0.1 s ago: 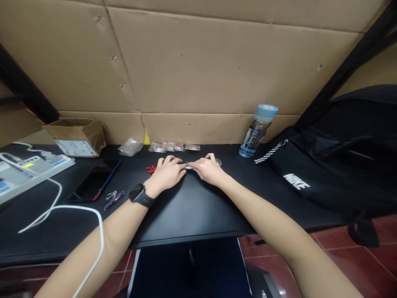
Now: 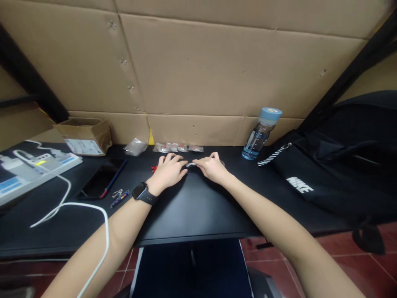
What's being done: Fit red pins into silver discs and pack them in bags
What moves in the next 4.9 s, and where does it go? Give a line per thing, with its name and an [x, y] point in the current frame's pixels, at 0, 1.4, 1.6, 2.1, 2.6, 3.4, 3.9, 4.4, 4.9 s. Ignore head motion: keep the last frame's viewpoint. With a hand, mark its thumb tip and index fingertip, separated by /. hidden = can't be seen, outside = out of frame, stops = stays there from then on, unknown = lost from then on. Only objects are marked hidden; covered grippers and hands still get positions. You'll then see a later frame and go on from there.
small clear plastic bag: [191, 165] [191, 148] stops
silver disc: hidden [219, 163] [219, 164] [202, 161] [200, 163] stops
red pin: hidden [170, 175] [172, 172] [195, 161] stops
left hand: [187, 169]/[189, 164] [170, 173]/[170, 172] [171, 169]/[171, 172] [196, 163]/[194, 160] [197, 164]/[198, 166] [197, 163]/[198, 166] [198, 166]/[198, 166] [200, 171]/[200, 157] [201, 172]/[198, 157]
right hand: [198, 165]/[192, 164] [219, 168]/[212, 158] [220, 169]/[214, 160] [204, 172]/[203, 155] [200, 174]/[201, 156] [197, 173]/[198, 156] [197, 172]/[198, 156] [198, 169]/[202, 164] [204, 163]/[202, 164]

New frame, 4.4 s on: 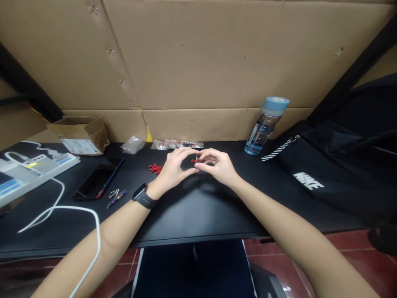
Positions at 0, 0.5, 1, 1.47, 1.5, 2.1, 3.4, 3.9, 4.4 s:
silver disc: [197, 160] [196, 159] [203, 164] stops
silver disc: hidden hidden hidden [220, 161] [220, 161] [218, 157] [199, 161] [197, 160] [198, 165]
red pin: [195, 161] [195, 161] [204, 160] stops
left hand: [199, 169]/[199, 154] [200, 169]/[197, 154] [189, 170]/[194, 161] [170, 172]/[169, 169] [170, 172]/[169, 169] [165, 171]/[163, 173] [197, 162]/[197, 164] stops
right hand: [196, 166]/[201, 162] [202, 160]/[200, 161] [206, 160]/[205, 161] [222, 167]/[218, 159] [222, 167]/[218, 159] [219, 162]/[215, 154] [199, 171]/[199, 151] [197, 169]/[198, 151] [200, 157]/[196, 158]

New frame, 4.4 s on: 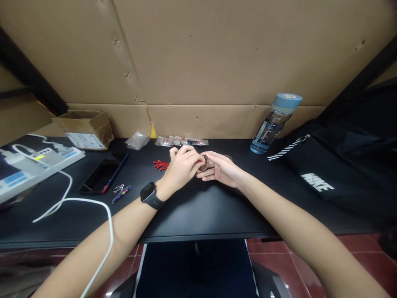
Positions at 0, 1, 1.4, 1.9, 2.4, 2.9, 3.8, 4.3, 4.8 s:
silver disc: [203, 163] [202, 160] [201, 159] [201, 162] [203, 160] [203, 158] [224, 149] [226, 153] [225, 153]
red pin: [199, 160] [201, 160] [199, 159] [202, 162] [205, 160] [213, 156] [227, 149] stops
small clear plastic bag: [137, 141] [137, 141] [137, 141] [137, 141] [137, 141] [137, 141] [137, 141] [139, 139] [131, 133]
left hand: [203, 161]/[202, 163] [202, 161]/[202, 162] [197, 161]/[198, 163] [200, 162]/[202, 163] [205, 163]/[204, 156] [204, 162]/[202, 156] [179, 147]/[178, 140] [140, 142]/[136, 140] [133, 134]/[128, 137]
right hand: [205, 154]/[201, 156] [200, 170]/[206, 150] [200, 166]/[207, 151] [201, 172]/[204, 151] [204, 170]/[202, 155] [205, 162]/[204, 164] [230, 148]/[231, 150] stops

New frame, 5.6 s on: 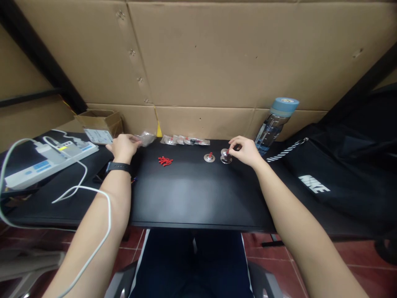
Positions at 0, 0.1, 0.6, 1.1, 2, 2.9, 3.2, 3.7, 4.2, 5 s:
silver disc: [209, 158] [209, 158] [209, 158] [211, 158] [203, 153] [204, 153] [203, 153] [205, 155] [206, 154] [212, 153]
silver disc: [225, 153] [226, 154] [225, 153] [224, 155] [214, 153] [208, 153] [207, 153] [206, 155] [208, 154] [213, 153]
red pin: [211, 155] [211, 155] [211, 155] [211, 155] [202, 153] [205, 154] [205, 152] [205, 155] [204, 155] [209, 155]
red pin: [228, 151] [229, 152] [228, 151] [226, 154] [217, 151] [208, 152] [206, 152] [208, 154] [211, 154] [217, 152]
small clear plastic bag: [143, 138] [143, 139] [182, 138] [208, 179] [208, 179] [208, 179] [208, 179] [208, 179] [208, 179] [208, 173]
left hand: [141, 143]/[138, 142] [139, 139]/[136, 141] [182, 146]/[182, 148] [211, 162]/[215, 158] [203, 153]/[205, 152] [208, 158]/[207, 150] [209, 157]/[207, 150] [207, 158]/[207, 152] [208, 158]/[208, 152] [201, 174]/[204, 169]
right hand: [230, 150]/[230, 151] [230, 150]/[230, 151] [230, 151]/[230, 152] [228, 152]/[229, 153] [219, 150]/[220, 151] [209, 155]/[208, 154] [205, 161]/[205, 153] [204, 161]/[206, 150] [206, 160]/[207, 147] [212, 159]/[208, 149]

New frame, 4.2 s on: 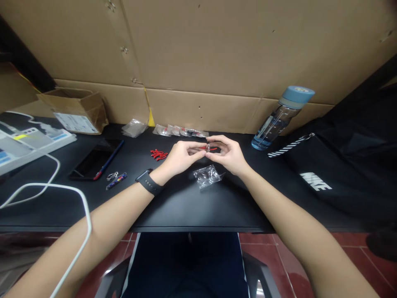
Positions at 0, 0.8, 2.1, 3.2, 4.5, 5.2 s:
silver disc: [207, 148] [213, 148] [213, 152] [219, 154] [215, 159] [207, 165]
silver disc: [208, 148] [215, 148] [215, 152] [222, 154] [217, 159] [209, 166]
red pin: [203, 149] [209, 149] hidden [215, 153] [211, 158] [204, 163]
small clear plastic bag: [208, 175] [207, 168] [207, 165] [205, 167] [202, 170] [201, 170]
left hand: [209, 154]/[209, 146] [200, 169]/[203, 165] [205, 168]/[198, 167] [195, 169]/[204, 163] [194, 171]/[204, 164] [197, 167]/[205, 162]
right hand: [207, 156]/[208, 141] [214, 155]/[209, 143] [216, 161]/[209, 152] [223, 160]/[217, 153] [215, 165]/[212, 159] [215, 170]/[209, 162]

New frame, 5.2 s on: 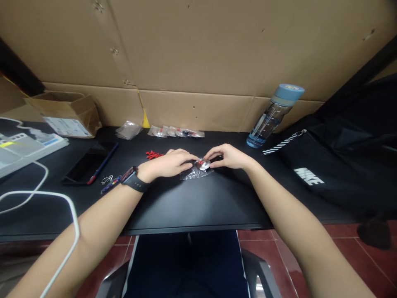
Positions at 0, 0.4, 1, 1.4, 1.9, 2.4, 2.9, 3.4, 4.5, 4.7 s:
silver disc: [203, 165] [202, 165] [199, 167] [199, 168] [198, 168] [194, 167] [191, 158] [197, 155] stops
silver disc: [205, 166] [203, 166] [200, 167] [200, 169] [199, 169] [195, 168] [192, 159] [198, 156] stops
small clear plastic bag: [197, 170] [200, 167] [197, 167] [196, 167] [197, 167] [193, 166] [190, 158] [197, 155] stops
left hand: [193, 167]/[201, 162] [201, 176]/[203, 157] [198, 175]/[205, 156] [196, 180]/[205, 159] [196, 178]/[204, 160] [195, 176]/[203, 160] [194, 166]/[195, 155] [194, 160]/[192, 154] [194, 155]/[194, 158] [194, 156]/[195, 158]
right hand: [211, 169]/[205, 161] [208, 164]/[204, 157] [205, 166]/[204, 156] [205, 169]/[203, 158] [205, 169]/[202, 158] [199, 172]/[201, 159] [195, 165]/[197, 154] [198, 163]/[199, 155] stops

